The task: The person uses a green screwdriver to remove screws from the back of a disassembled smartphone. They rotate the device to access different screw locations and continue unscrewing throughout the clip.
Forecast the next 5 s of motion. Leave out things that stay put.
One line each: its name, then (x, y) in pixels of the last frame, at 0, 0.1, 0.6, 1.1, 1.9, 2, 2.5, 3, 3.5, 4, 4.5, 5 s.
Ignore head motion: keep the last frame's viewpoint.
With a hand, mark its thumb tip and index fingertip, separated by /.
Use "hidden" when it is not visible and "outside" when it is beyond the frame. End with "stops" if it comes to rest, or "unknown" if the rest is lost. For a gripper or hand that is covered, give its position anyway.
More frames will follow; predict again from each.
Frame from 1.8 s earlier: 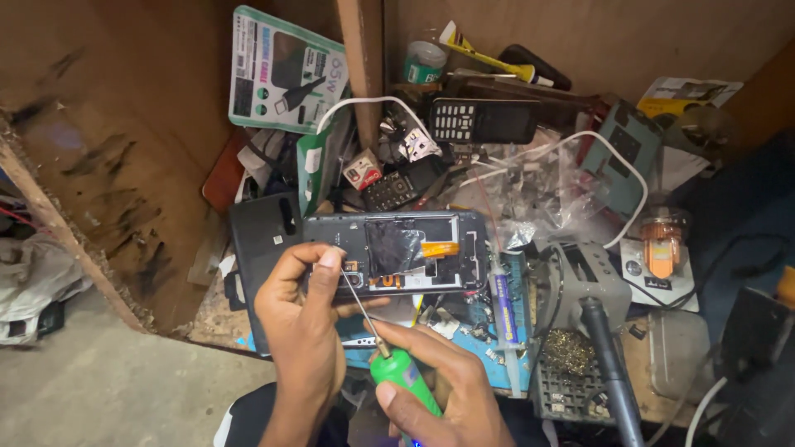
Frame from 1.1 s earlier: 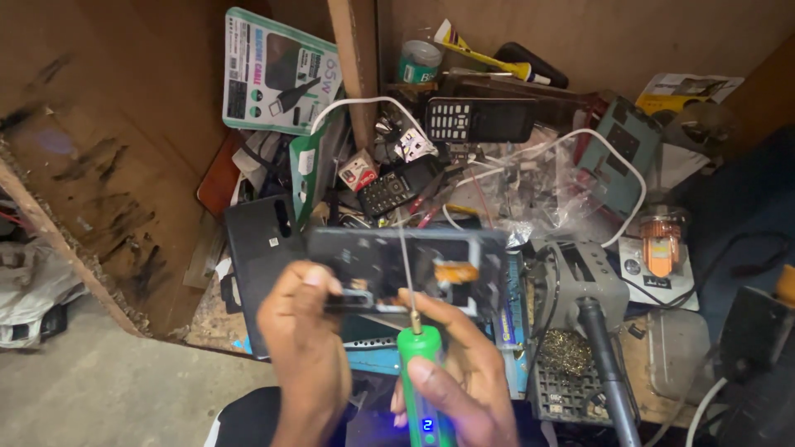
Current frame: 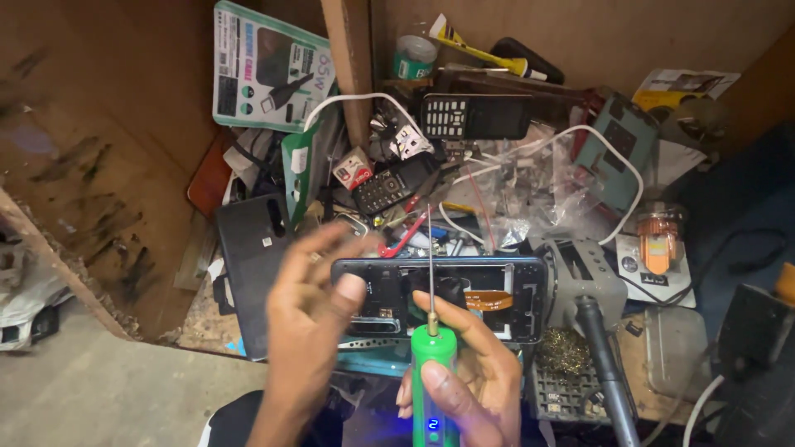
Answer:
opened smartphone with orange flex cable: (440, 299) (440, 299) (379, 257) (369, 256) stops
green electric screwdriver: (434, 358) (434, 357) (428, 349) (420, 352) (406, 368) (405, 369) (393, 376) (381, 388) (384, 387) (388, 390) stops
left hand: (357, 278)/(342, 231) (388, 296)/(376, 260) (335, 266)/(322, 248) (346, 265)/(318, 239) (357, 271)/(332, 245) (355, 271)/(330, 245) (355, 273)/(337, 251) (354, 274)/(340, 262) stops
right hand: (429, 370)/(423, 296) (432, 371)/(425, 294) (428, 358)/(426, 285) (420, 356)/(421, 280) (407, 364)/(394, 287) (406, 365)/(394, 286) (390, 376)/(377, 295) (374, 392)/(362, 310) (381, 390)/(369, 306) (386, 392)/(376, 309) (393, 385)/(362, 327) (391, 383)/(354, 365)

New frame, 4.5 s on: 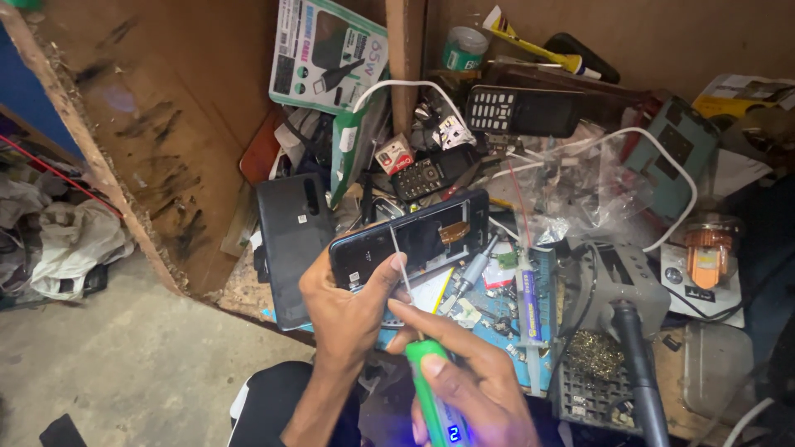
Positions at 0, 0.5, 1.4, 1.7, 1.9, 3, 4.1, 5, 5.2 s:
opened smartphone with orange flex cable: (410, 245) (411, 241) (412, 242) (416, 244) (417, 245) (396, 232) (405, 241) (403, 238) (402, 235)
green electric screwdriver: (429, 368) (428, 369) (462, 349) (484, 336) (491, 333) (479, 340) stops
left hand: (400, 254)/(386, 236) (404, 253)/(390, 237) (402, 256)/(390, 239) (407, 258)/(396, 242) (408, 257)/(398, 244) (385, 247)/(371, 228) (391, 255)/(382, 243) (391, 253)/(382, 240) (390, 253)/(378, 235)
right hand: (433, 363)/(401, 307) (432, 361)/(392, 341) (470, 336)/(432, 308) (496, 323)/(458, 289) (505, 315)/(466, 283) (489, 322)/(455, 293) (496, 322)/(463, 289) (493, 325)/(461, 287) (490, 324)/(458, 294)

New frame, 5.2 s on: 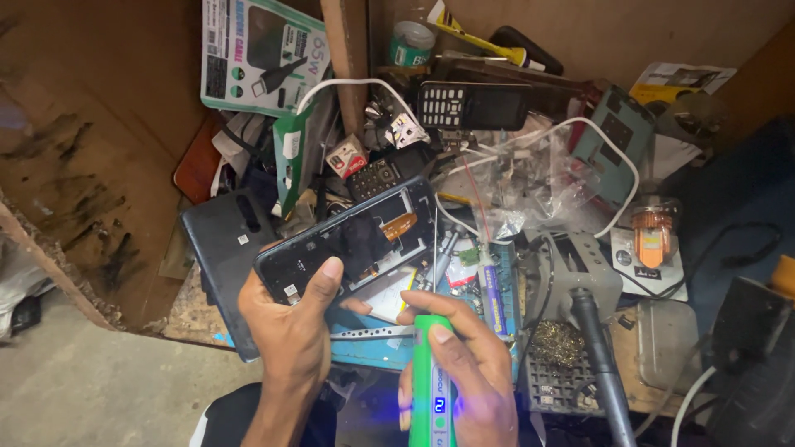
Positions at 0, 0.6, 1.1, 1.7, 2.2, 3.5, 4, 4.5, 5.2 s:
opened smartphone with orange flex cable: (347, 243) (339, 234) (342, 237) (350, 233) (356, 224) (334, 236) (311, 254) (284, 250) (254, 255)
green electric screwdriver: (434, 345) (429, 348) (425, 351) (417, 359) (421, 355) (440, 341) (437, 341) (432, 349) (379, 379)
left hand: (334, 263)/(321, 245) (317, 257)/(308, 234) (248, 262)/(309, 231) (238, 263)/(299, 221) (238, 258)/(308, 214) (373, 291)/(331, 224) (369, 286)/(350, 247) (307, 266)/(315, 226) (284, 263)/(291, 215)
right hand: (440, 328)/(410, 298) (438, 333)/(408, 299) (433, 335)/(405, 306) (422, 356)/(395, 317) (427, 351)/(405, 313) (442, 338)/(438, 283) (438, 333)/(427, 281) (436, 347)/(451, 267) (376, 387)/(369, 301)

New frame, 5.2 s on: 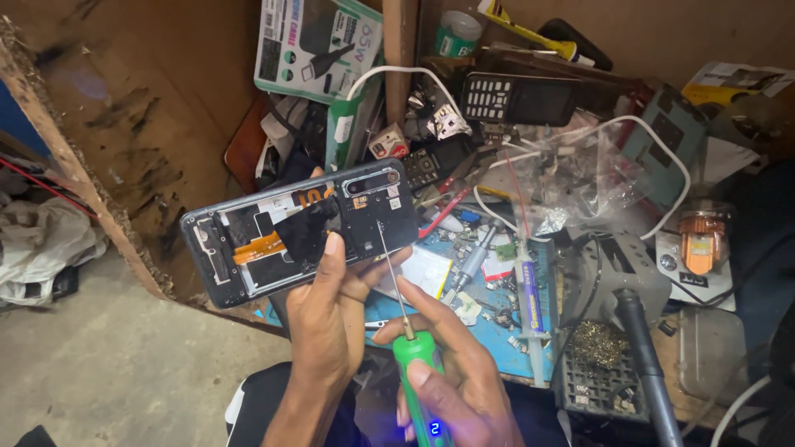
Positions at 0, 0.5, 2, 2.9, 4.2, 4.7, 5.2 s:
opened smartphone with orange flex cable: (299, 232) (311, 239) (321, 244) stops
green electric screwdriver: (416, 361) (421, 361) (435, 356) (438, 355) (438, 354) (442, 351) (439, 357)
left hand: (329, 241)/(335, 196) (343, 248)/(368, 224) (355, 253)/(373, 221) (360, 254)/(380, 224) (358, 254)/(378, 221) (360, 254)/(384, 226) (362, 254)/(370, 215)
right hand: (416, 367)/(406, 286) (420, 365)/(414, 286) (437, 355)/(433, 272) (437, 355)/(437, 272) (432, 356)/(441, 268) (438, 351)/(446, 266) (437, 355)/(403, 329)

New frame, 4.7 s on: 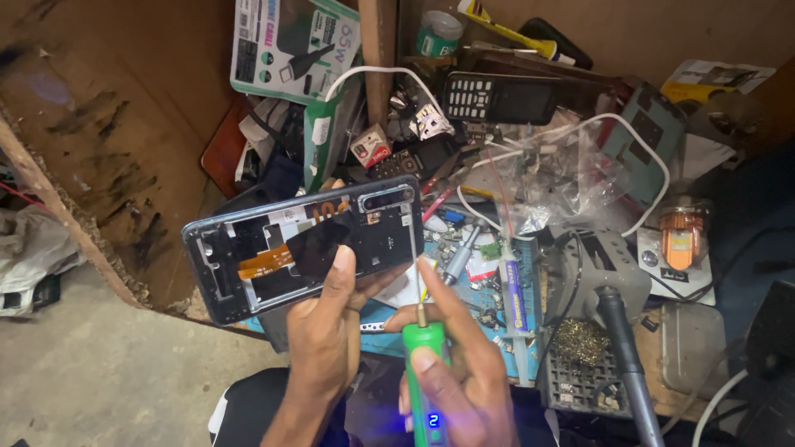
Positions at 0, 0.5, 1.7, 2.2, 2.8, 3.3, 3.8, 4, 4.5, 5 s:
green electric screwdriver: (425, 354) (422, 360) (429, 358) (428, 358) (432, 358) (423, 362) (415, 369) (417, 367) (421, 363) (413, 371)
left hand: (341, 258)/(366, 229) (342, 258)/(352, 218) (342, 260)/(362, 227) (343, 256)/(370, 233) (343, 260)/(357, 228) (345, 259)/(370, 236) stops
right hand: (419, 354)/(429, 268) (419, 359)/(386, 332) (426, 351)/(397, 334) (424, 353)/(396, 335) (430, 352)/(400, 335) (422, 359)/(391, 341) (412, 365)/(382, 348) (416, 363)/(386, 346) (418, 358)/(387, 342) (412, 366)/(382, 347)

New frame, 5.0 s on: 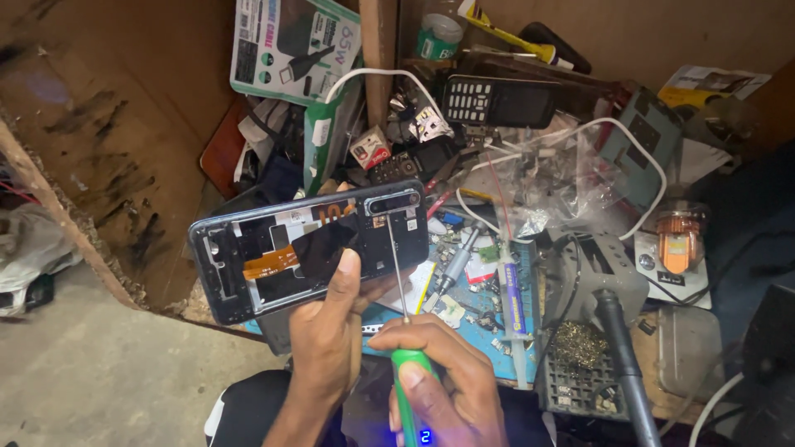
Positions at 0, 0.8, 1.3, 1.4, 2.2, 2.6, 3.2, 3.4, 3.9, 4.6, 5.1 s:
green electric screwdriver: (411, 372) (419, 366) (418, 365) (427, 361) (424, 363) (423, 362) (427, 362) (423, 363) (414, 371) stops
right hand: (411, 368)/(380, 348) (417, 362)/(387, 343) (416, 361)/(387, 340) (423, 353)/(394, 334) (419, 357)/(390, 339) (422, 356)/(393, 338) (423, 353)/(395, 336) (418, 355)/(393, 337) (410, 367)/(382, 347) stops

